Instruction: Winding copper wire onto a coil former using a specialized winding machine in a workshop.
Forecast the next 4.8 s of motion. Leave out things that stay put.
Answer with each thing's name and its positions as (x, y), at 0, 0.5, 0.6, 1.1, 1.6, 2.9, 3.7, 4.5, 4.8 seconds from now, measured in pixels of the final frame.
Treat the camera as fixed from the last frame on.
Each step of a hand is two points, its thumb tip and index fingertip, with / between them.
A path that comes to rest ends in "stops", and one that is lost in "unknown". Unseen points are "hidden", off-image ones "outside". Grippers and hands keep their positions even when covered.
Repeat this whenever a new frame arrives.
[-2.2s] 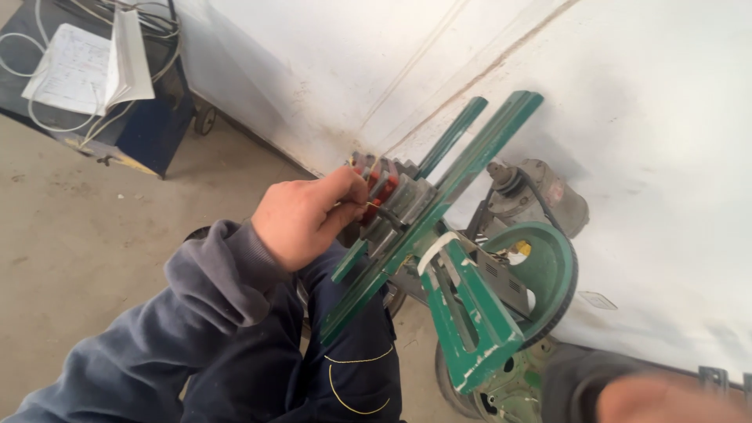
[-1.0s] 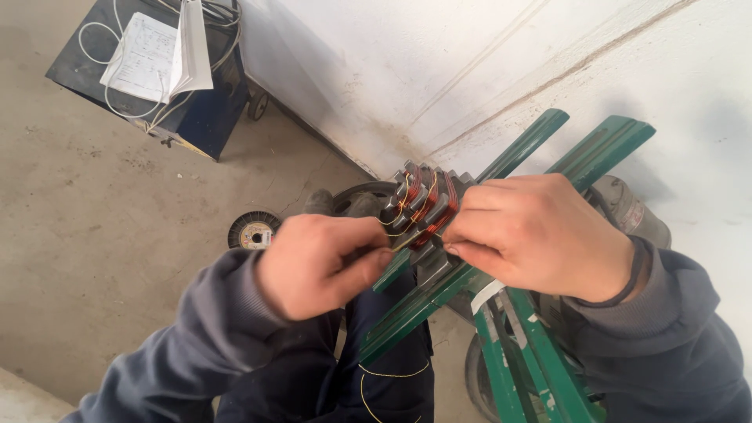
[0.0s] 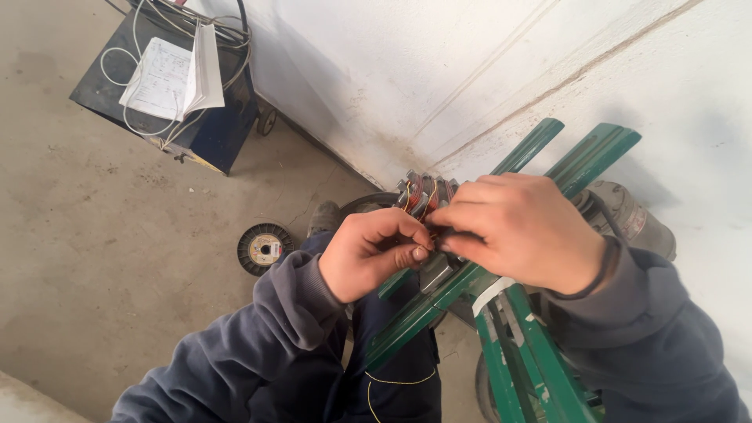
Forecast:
left hand: (420, 253)/(424, 245) (420, 244)/(419, 236) (420, 246)/(419, 235) (411, 246)/(425, 247) (412, 251)/(424, 250) (423, 243)/(419, 235) (412, 239)/(411, 234) (413, 221)/(408, 216) (410, 222)/(403, 219)
right hand: (450, 245)/(438, 219) (449, 249)/(449, 241) (448, 256)/(452, 249) (444, 243)/(429, 224) (446, 251)/(433, 229) (459, 221)/(471, 220) (449, 262)/(418, 207) (438, 250)/(408, 164) (442, 243)/(412, 162)

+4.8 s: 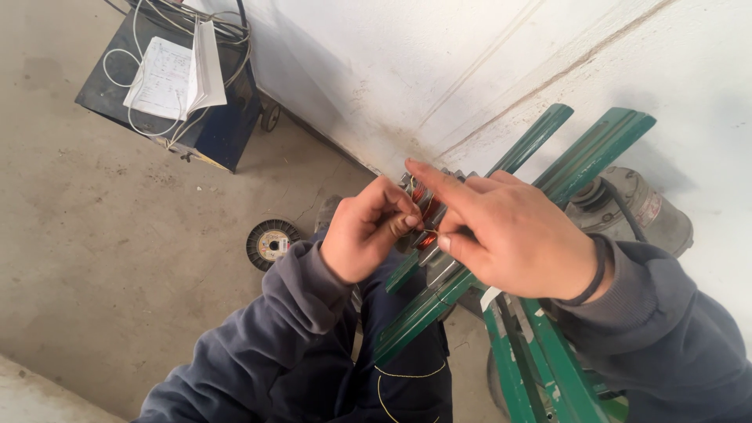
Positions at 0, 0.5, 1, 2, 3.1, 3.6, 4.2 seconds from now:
thin yellow tie wire: (429, 231) (435, 223) (427, 236) (435, 221) (449, 221) (443, 224) hidden
left hand: (413, 218)/(407, 216) (428, 228)/(422, 210) (433, 246)/(432, 231) (419, 232)/(421, 221) (422, 253)/(444, 239) (412, 267)/(441, 254) (382, 335)/(414, 330)
right hand: (445, 239)/(412, 158) (451, 239)/(415, 161) (435, 244)/(407, 185) (451, 232)/(422, 145) (464, 226)/(429, 175) (495, 198)/(474, 160) outside

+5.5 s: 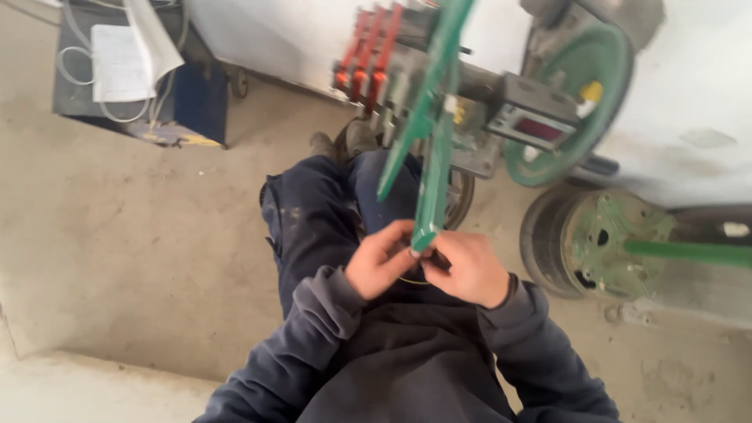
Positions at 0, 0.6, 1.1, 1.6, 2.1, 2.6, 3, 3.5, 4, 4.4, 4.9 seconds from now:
coil former with green arms and copper coils: (399, 76) (399, 76) (399, 76) (399, 76) (399, 76) (399, 76) (399, 76) (399, 76) (405, 61) (417, 38) (432, 14)
thin yellow tie wire: hidden (380, 247) (382, 216) (412, 154) (409, 148) (411, 135) (408, 136) (409, 130) (394, 137) (400, 106) (402, 67)
left hand: (417, 252)/(421, 229) (348, 252)/(347, 247) (349, 195)/(340, 187) (342, 116)/(340, 119) (366, 85)/(380, 69) (382, 90)/(388, 84) (361, 86)/(378, 66) (377, 90)/(388, 89) (364, 128)/(367, 122) (369, 81)/(383, 75) (382, 56)/(392, 55)
right hand: (427, 265)/(418, 241) (411, 260)/(395, 228) (379, 212)/(370, 220) (407, 130)/(386, 135) (408, 115)/(385, 118) (409, 115)/(387, 119) (407, 118)/(385, 122) (406, 117)/(384, 119) (397, 137)/(381, 149) (396, 109)/(383, 134) (399, 57)/(387, 91)

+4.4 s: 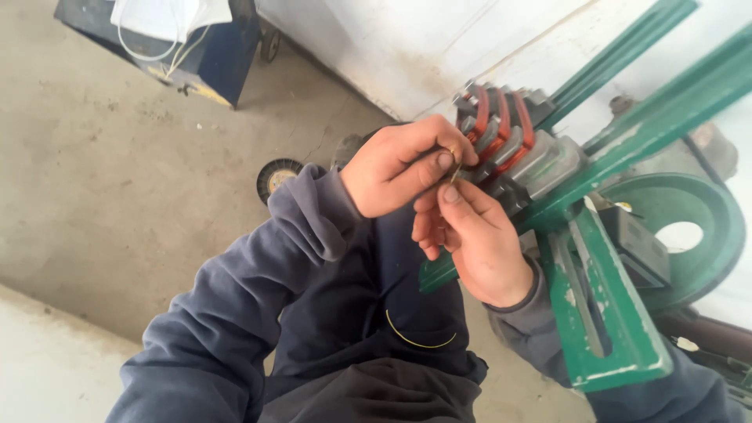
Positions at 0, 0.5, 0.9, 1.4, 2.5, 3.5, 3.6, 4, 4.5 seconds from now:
coil former with green arms and copper coils: (526, 147) (560, 134) (533, 147) (517, 149) stops
thin yellow tie wire: (455, 174) (484, 136) (476, 99) (480, 95) (481, 118) (473, 113) (474, 101) (478, 100) (452, 107)
left hand: (441, 154)/(460, 154) (467, 131)/(478, 132) (459, 91)/(466, 97) (468, 102)/(473, 110) (482, 126)/(484, 113) (452, 132)/(466, 106) (453, 126)/(467, 102) (465, 121)/(473, 107) (432, 110)/(422, 101)
right hand: (454, 188)/(427, 205) (489, 146)/(456, 173) (690, 405)/(644, 394) (500, 112)/(517, 102) (492, 120)/(534, 102) (501, 76)/(509, 65) (495, 83)/(503, 75) (491, 98)/(493, 89) (483, 117)/(486, 93)

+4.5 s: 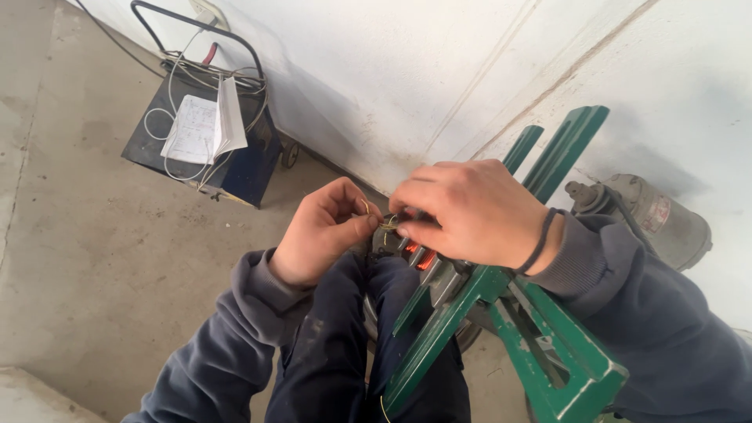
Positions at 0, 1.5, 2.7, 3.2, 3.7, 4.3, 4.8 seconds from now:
thin yellow tie wire: (383, 221) (394, 226) (404, 230) (404, 230) (411, 238) (401, 236) (388, 232)
left hand: (372, 221)/(364, 214) (369, 262)/(384, 252) (378, 211)/(376, 210) (375, 205)/(373, 205) (393, 228)/(386, 222) (391, 246)/(394, 230) (385, 242)/(385, 232)
right hand: (401, 231)/(402, 212) (416, 187)/(435, 190) (436, 241)/(466, 247) (422, 250)/(454, 254) (426, 255)/(452, 255) (398, 262)/(424, 235) (404, 252)/(415, 243)

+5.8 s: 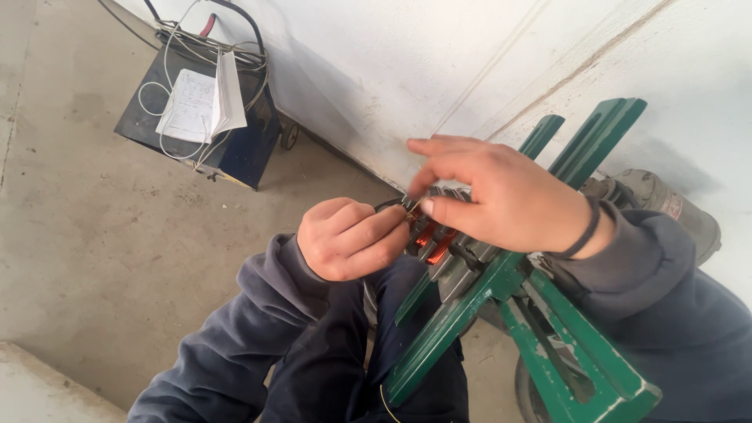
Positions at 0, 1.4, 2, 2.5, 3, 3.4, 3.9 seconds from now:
thin yellow tie wire: (415, 208) (400, 215) stops
thin yellow tie wire: (387, 407) (387, 407) outside (430, 421) (434, 410) (432, 398) (429, 396)
left hand: (391, 225)/(407, 224) (346, 341)/(352, 338) outside/(441, 419) outside/(442, 415) (438, 420)/(438, 412) (432, 398)/(420, 399) (434, 399)/(423, 399)
right hand: (429, 212)/(417, 192) (635, 346)/(636, 335) outside/(448, 420) outside (445, 403)/(432, 417) (444, 409)/(447, 403) (442, 392)/(431, 406)

